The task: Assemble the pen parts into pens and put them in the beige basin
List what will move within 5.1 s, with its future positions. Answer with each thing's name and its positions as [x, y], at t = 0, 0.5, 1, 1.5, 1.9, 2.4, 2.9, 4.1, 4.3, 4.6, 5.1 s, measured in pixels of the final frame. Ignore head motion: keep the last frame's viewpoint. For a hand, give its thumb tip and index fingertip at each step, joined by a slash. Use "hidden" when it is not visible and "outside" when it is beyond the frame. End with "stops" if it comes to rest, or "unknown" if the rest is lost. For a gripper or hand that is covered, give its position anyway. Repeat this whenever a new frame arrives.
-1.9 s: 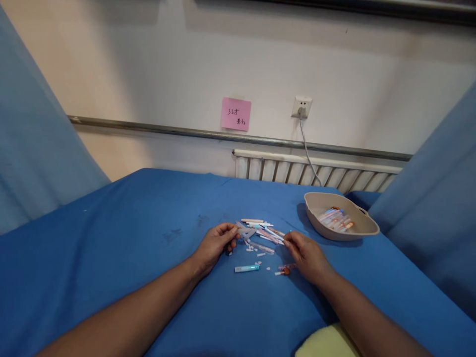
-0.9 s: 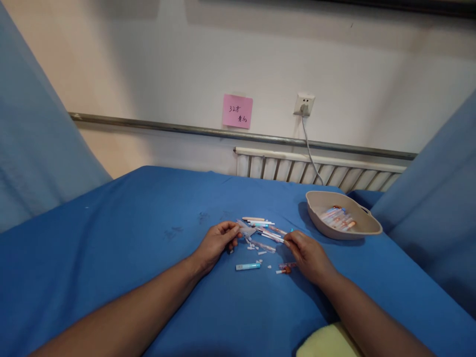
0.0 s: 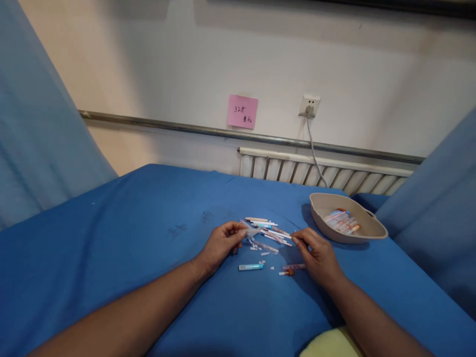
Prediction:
white pen refill: [279, 234] [279, 235] [268, 244] [268, 255] [272, 263] [248, 225] [262, 241] [266, 258] hidden hidden hidden
translucent grey pen front section: [251, 232] [251, 232] [249, 241] [252, 252] [261, 267] [243, 235] [252, 247] [252, 259] [255, 264] stops
pink patterned pen barrel: [293, 267] [293, 267] [293, 267] [293, 266] [293, 265] [293, 265] [287, 255] [286, 257] [277, 263] [278, 264] [278, 268]
left hand: [249, 233]/[248, 231] [250, 233]/[248, 231] [258, 246]/[254, 241] [264, 260]/[261, 256] [272, 266]/[278, 269] [249, 231]/[250, 229] [259, 249]/[262, 246] [264, 265]/[268, 263] [266, 269]/[272, 267] [268, 270]/[273, 268] [267, 274]/[268, 270]
right hand: [297, 240]/[291, 242] [296, 241]/[291, 243] [290, 248]/[284, 251] [286, 254]/[279, 252] [285, 253]/[278, 250] [300, 258]/[297, 255] [296, 256]/[294, 253] [288, 260]/[280, 259] [282, 266]/[273, 265] [280, 270]/[275, 267] [278, 274]/[274, 271]

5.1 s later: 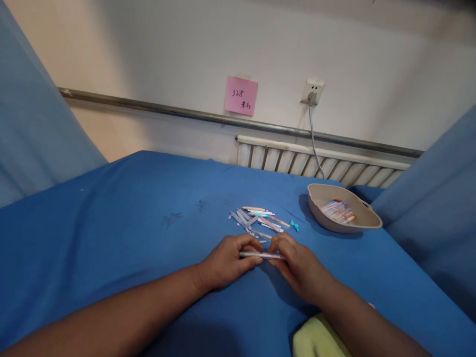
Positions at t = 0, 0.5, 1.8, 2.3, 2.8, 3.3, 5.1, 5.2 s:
translucent grey pen front section: [250, 254] [249, 253] [257, 248] [250, 252] [256, 249] [258, 243] hidden hidden
pink patterned pen barrel: [273, 256] [273, 254] [271, 247] [270, 253] [273, 251] [278, 246] [332, 204] hidden
left hand: [262, 261]/[263, 258] [263, 257]/[264, 258] [259, 252]/[265, 257] [262, 257]/[267, 244] [262, 246]/[255, 244] [261, 245]/[253, 242] [245, 224]/[245, 221] [244, 223]/[244, 221]
right hand: [273, 261]/[269, 258] [272, 262]/[270, 256] [271, 256]/[268, 248] [273, 256]/[271, 254] [275, 255]/[271, 254] [276, 246]/[277, 254] [346, 213]/[341, 212] unknown

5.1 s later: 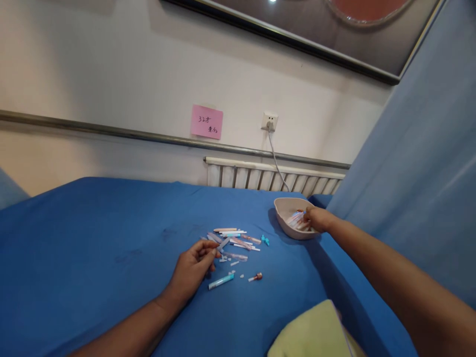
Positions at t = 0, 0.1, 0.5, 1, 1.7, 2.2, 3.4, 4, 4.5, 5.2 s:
white pen refill: hidden hidden hidden hidden [249, 251] [255, 255] [242, 248] [242, 250] [233, 260] [236, 277]
translucent grey pen front section: hidden hidden hidden hidden hidden hidden [207, 255] [213, 255] [214, 261] [226, 283]
left hand: [219, 252]/[219, 248] [218, 251]/[218, 248] [215, 249]/[215, 246] [204, 241]/[208, 238] [209, 258]/[219, 251] [202, 257]/[203, 260] [206, 257]/[210, 255] [213, 257]/[216, 256] [220, 265]/[223, 260] [235, 288]/[247, 281]

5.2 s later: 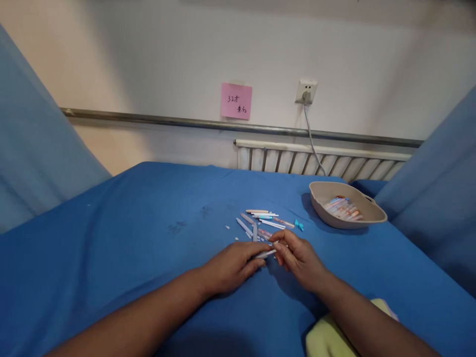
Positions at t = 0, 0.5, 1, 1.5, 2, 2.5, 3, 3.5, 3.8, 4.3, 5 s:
teal and white pen barrel: [255, 258] [255, 258] [268, 244] [280, 231] [281, 238] [280, 246] [279, 251] [279, 253] [282, 254] [287, 240] [298, 229]
white pen refill: [268, 253] [248, 209] [253, 218] [268, 234] [268, 239] [263, 249] [262, 253] [262, 254] [264, 252] [267, 243] [256, 226]
translucent grey pen front section: [258, 257] [243, 225] [246, 230] [256, 239] [255, 243] [252, 251] [253, 254] [254, 255] [255, 252] [251, 244] [248, 243]
left hand: [268, 263]/[279, 258] [249, 223]/[252, 218] [251, 230]/[254, 223] [257, 244]/[267, 235] [259, 248]/[270, 241] [266, 255]/[270, 250] [262, 260]/[269, 255] [265, 260]/[271, 252] [265, 258]/[270, 252] [259, 248]/[263, 247] [255, 235]/[259, 233]
right hand: [274, 246]/[269, 245] [267, 261]/[258, 256] [276, 253]/[264, 246] [282, 237]/[276, 234] [285, 237]/[275, 230] [278, 246]/[276, 249] [274, 253]/[274, 256] [273, 255]/[275, 260] [272, 257]/[273, 253] [283, 238]/[284, 244] [288, 230]/[292, 232]

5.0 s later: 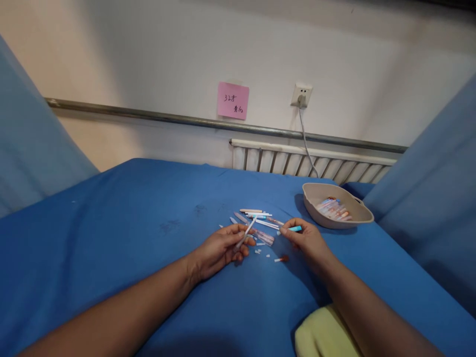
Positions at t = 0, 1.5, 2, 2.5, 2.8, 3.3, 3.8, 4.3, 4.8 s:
teal and white pen barrel: [291, 229] [286, 248] stops
white pen refill: [250, 226] [237, 215] [244, 222] [250, 230] [253, 234] [258, 242] hidden hidden hidden
translucent grey pen front section: [241, 242] [229, 232] [236, 239] [239, 236] [238, 239] [241, 244] [244, 250] [247, 254] [248, 252]
pink patterned pen barrel: [276, 222] [278, 223] [278, 220] [275, 225] [274, 228] [277, 236] [266, 246] [270, 248] [269, 250]
left hand: [249, 234]/[253, 233] [235, 225]/[238, 222] [245, 228]/[245, 225] [249, 239]/[251, 233] [249, 242]/[255, 239] [252, 248]/[257, 245] [257, 254]/[258, 248] [257, 256]/[258, 258] [258, 255]/[262, 255]
right hand: [281, 229]/[284, 232] [287, 227]/[288, 230] [286, 226]/[282, 224] [286, 223]/[281, 230] [285, 225]/[282, 233] [286, 227]/[285, 237] [271, 244]/[268, 249] [267, 252]/[265, 252] [267, 256]/[262, 246]

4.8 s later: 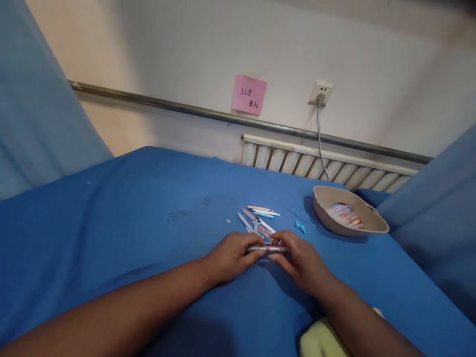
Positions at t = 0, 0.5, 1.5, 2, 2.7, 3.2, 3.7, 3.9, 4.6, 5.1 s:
translucent grey pen front section: [256, 248] [258, 250] [261, 251] [260, 250] [263, 243] [263, 245] [350, 212] hidden hidden hidden
pink patterned pen barrel: [277, 249] [276, 252] [276, 253] [273, 250] [276, 241] [281, 238] [371, 211] [375, 216] hidden hidden
left hand: [266, 252]/[269, 253] [266, 257]/[270, 256] [266, 258]/[267, 259] [264, 253]/[261, 260] [263, 243]/[259, 256] [266, 252]/[268, 256] [254, 229]/[256, 222] [251, 225]/[252, 219] [249, 227]/[254, 225] [257, 240]/[258, 235]
right hand: [274, 254]/[270, 244] [272, 259]/[272, 253] [274, 254]/[274, 257] [273, 255]/[274, 259] [274, 248]/[271, 247] [272, 242]/[274, 242] [375, 207]/[368, 210] [367, 213]/[370, 214] [343, 213]/[342, 208] [295, 233]/[292, 233]

